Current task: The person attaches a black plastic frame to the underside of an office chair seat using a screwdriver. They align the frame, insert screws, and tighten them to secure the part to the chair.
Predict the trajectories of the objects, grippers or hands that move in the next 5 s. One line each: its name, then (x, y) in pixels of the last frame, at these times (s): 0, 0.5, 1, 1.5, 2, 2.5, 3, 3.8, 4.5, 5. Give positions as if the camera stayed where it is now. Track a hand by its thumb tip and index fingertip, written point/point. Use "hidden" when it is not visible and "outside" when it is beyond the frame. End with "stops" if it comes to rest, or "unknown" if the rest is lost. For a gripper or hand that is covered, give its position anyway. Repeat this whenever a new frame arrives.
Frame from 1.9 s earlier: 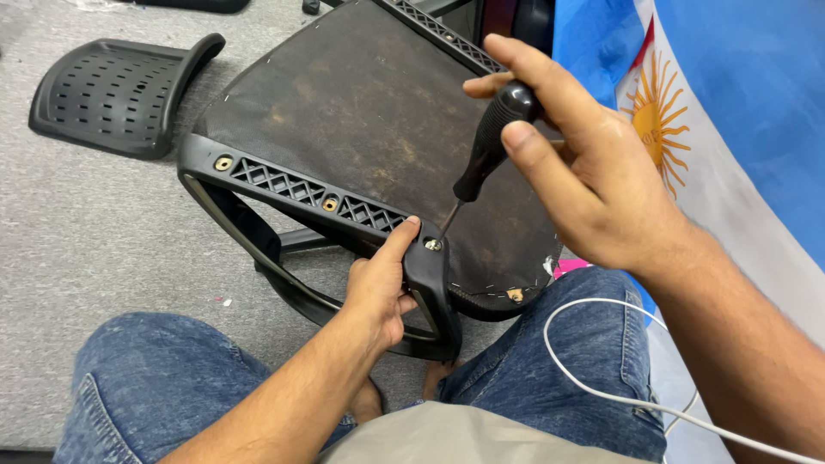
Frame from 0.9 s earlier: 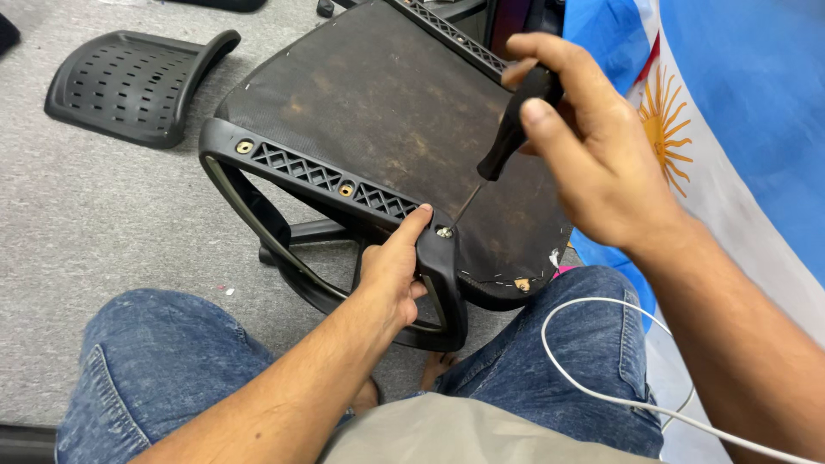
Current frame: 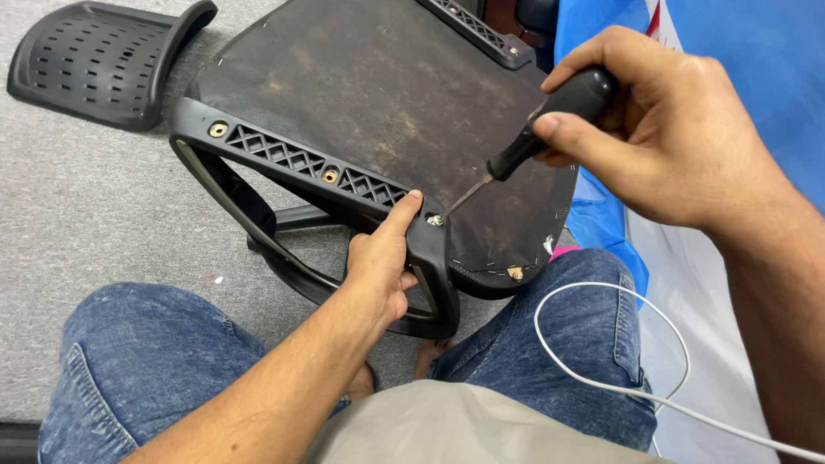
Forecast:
black-handled screwdriver: (522, 148) (505, 149) (509, 150) (514, 162) (506, 158) (504, 154) (502, 162) (511, 147) (494, 166) (504, 161)
left hand: (415, 198)/(423, 223) (415, 196)/(420, 219) (416, 197)/(424, 223) (412, 197)/(416, 221) (409, 196)/(413, 221) (406, 196)/(405, 220) (407, 197)/(409, 221) (407, 196)/(410, 222) (399, 198)/(398, 225) (398, 195)/(394, 223)
right hand: (544, 118)/(557, 90) (511, 129)/(523, 111) (520, 119)/(533, 94) (521, 120)/(554, 120) (521, 117)/(556, 115) (508, 130)/(537, 111) (515, 143)/(537, 120) (521, 134)/(534, 105) (514, 169)/(519, 128) (528, 162)/(520, 127)

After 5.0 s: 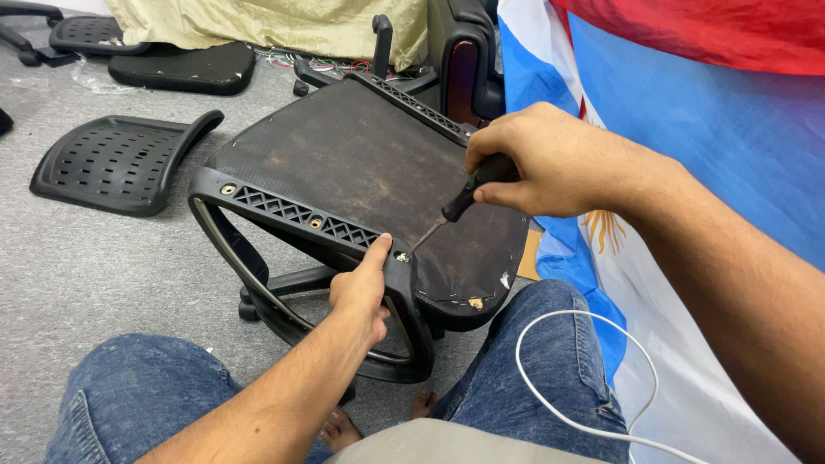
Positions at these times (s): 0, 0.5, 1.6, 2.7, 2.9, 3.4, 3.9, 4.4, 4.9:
right hand: (483, 199)/(475, 173) (474, 198)/(470, 156) (490, 184)/(495, 161) (488, 181)/(498, 158) (470, 193)/(470, 153) (490, 192)/(490, 161) (485, 205)/(485, 165) (508, 200)/(516, 164) (490, 183)/(501, 147)

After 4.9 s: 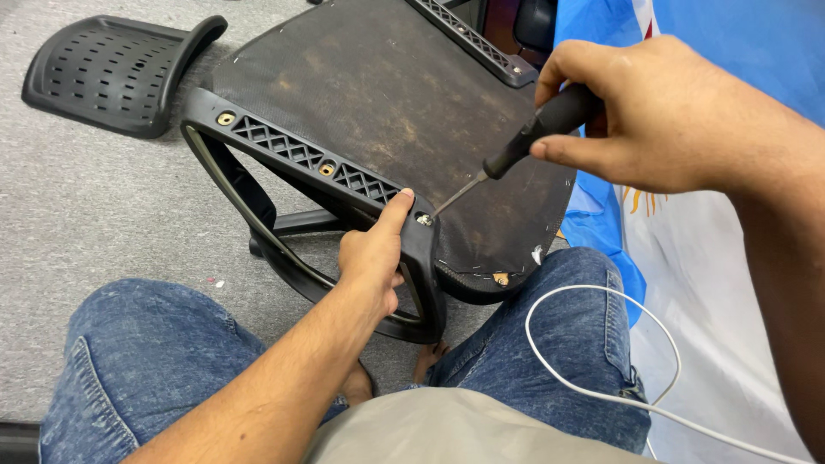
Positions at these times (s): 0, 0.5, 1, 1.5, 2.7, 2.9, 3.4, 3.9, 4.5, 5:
black-handled screwdriver: (513, 152) (508, 155) (510, 153) (509, 161) (413, 276) (412, 271) (436, 269) (422, 259) (415, 276) (413, 272)
black plastic armrest frame: (321, 184) (321, 185) (319, 185) (322, 186) (306, 186) (302, 183) (303, 174) (306, 166) (313, 160) (325, 157)
left hand: (404, 197)/(406, 226) (406, 196)/(407, 224) (404, 197)/(406, 226) (403, 193)/(400, 228) (355, 156)/(366, 197) (354, 152)/(316, 206) (349, 164)/(280, 166) (354, 162)/(285, 159) (351, 168)/(310, 152) (384, 192)/(354, 184)
right hand: (535, 145)/(552, 100) (533, 143)/(559, 119) (523, 153)/(535, 106) (514, 161)/(529, 122) (429, 227)/(430, 239) (418, 223)/(426, 236) (423, 217)/(426, 230) (420, 212)/(429, 225) (424, 220)/(429, 226) (435, 211)/(434, 217)

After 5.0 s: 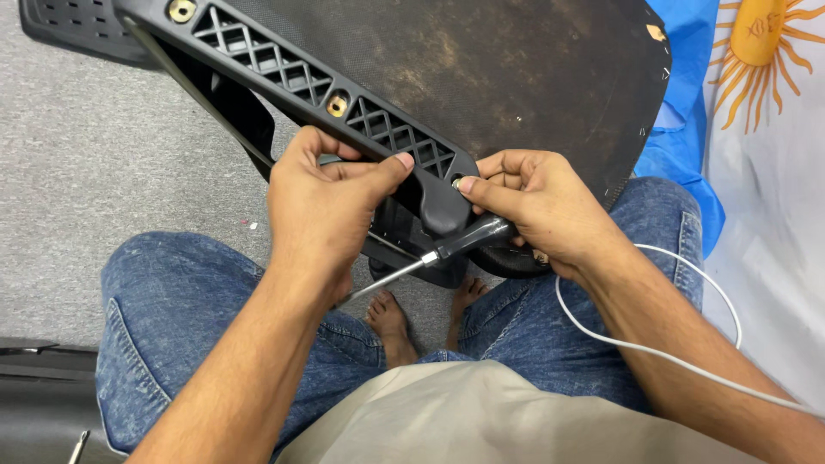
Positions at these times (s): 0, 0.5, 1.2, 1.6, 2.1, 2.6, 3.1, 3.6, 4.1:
black-handled screwdriver: (438, 254) (439, 235) (439, 239) (433, 238) (440, 239) (458, 228) (586, 102) (565, 107) (568, 107)
metal screw: (458, 184) (446, 173) (444, 180) (442, 181) (438, 181) (440, 182) (436, 178) (441, 185) (443, 186)
left hand: (401, 165)/(366, 155) (395, 143)/(360, 137) (386, 143)/(356, 144) (434, 167)/(438, 184) (432, 187)/(433, 195) (430, 183)/(434, 197) (428, 184)/(426, 194) (435, 187)/(435, 195) (435, 189)/(432, 197)
right hand: (463, 184)/(462, 188) (454, 171)/(484, 167) (450, 181)/(462, 173) (446, 175)/(455, 165) (443, 178)/(453, 169) (476, 163)/(482, 166) (664, 91)/(678, 35) (602, 71)/(630, 23) (594, 59)/(618, 22)

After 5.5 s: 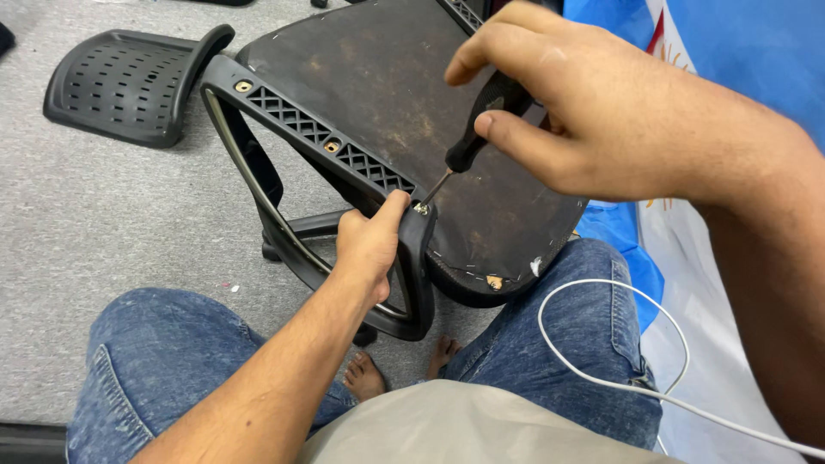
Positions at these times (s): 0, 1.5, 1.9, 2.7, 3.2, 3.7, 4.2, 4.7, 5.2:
black-handled screwdriver: (469, 143) (485, 130) (487, 146) (484, 143) (476, 145) (465, 126) (470, 130) (485, 138) (474, 140)
right hand: (479, 122)/(464, 82) (506, 135)/(494, 82) (487, 116)/(529, 93) (521, 139)/(512, 105) (505, 125)/(521, 101) (475, 99)/(486, 78) (465, 90)/(509, 99) (496, 118)/(523, 97) (481, 117)/(521, 77)

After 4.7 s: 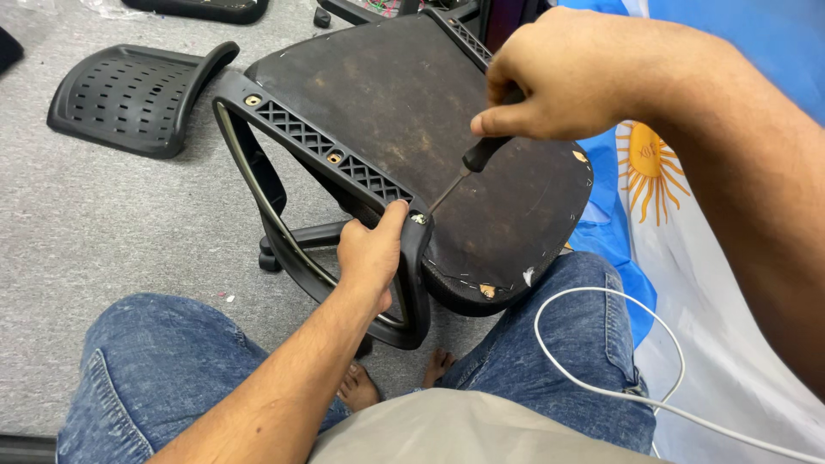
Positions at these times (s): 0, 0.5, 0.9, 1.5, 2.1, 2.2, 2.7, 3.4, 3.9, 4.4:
black-handled screwdriver: (482, 152) (472, 153) (467, 158) (466, 152) (477, 156) (478, 158) (493, 169) (533, 221) (481, 279) (477, 282)
left hand: (401, 206)/(403, 230) (405, 205)/(406, 233) (411, 203)/(410, 224) (407, 199)/(400, 221) (402, 198)/(392, 218) (403, 197)/(394, 219) (399, 196)/(392, 217) (400, 192)/(398, 213) (395, 188)/(398, 220) (389, 186)/(365, 218)
right hand: (492, 133)/(517, 114) (478, 132)/(514, 95) (487, 159)/(476, 125) (484, 139)/(502, 101) (482, 134)/(496, 117) (483, 137)/(495, 117) (506, 137)/(522, 133) (526, 109)/(526, 121) (414, 226)/(418, 219) (417, 218)/(426, 207)

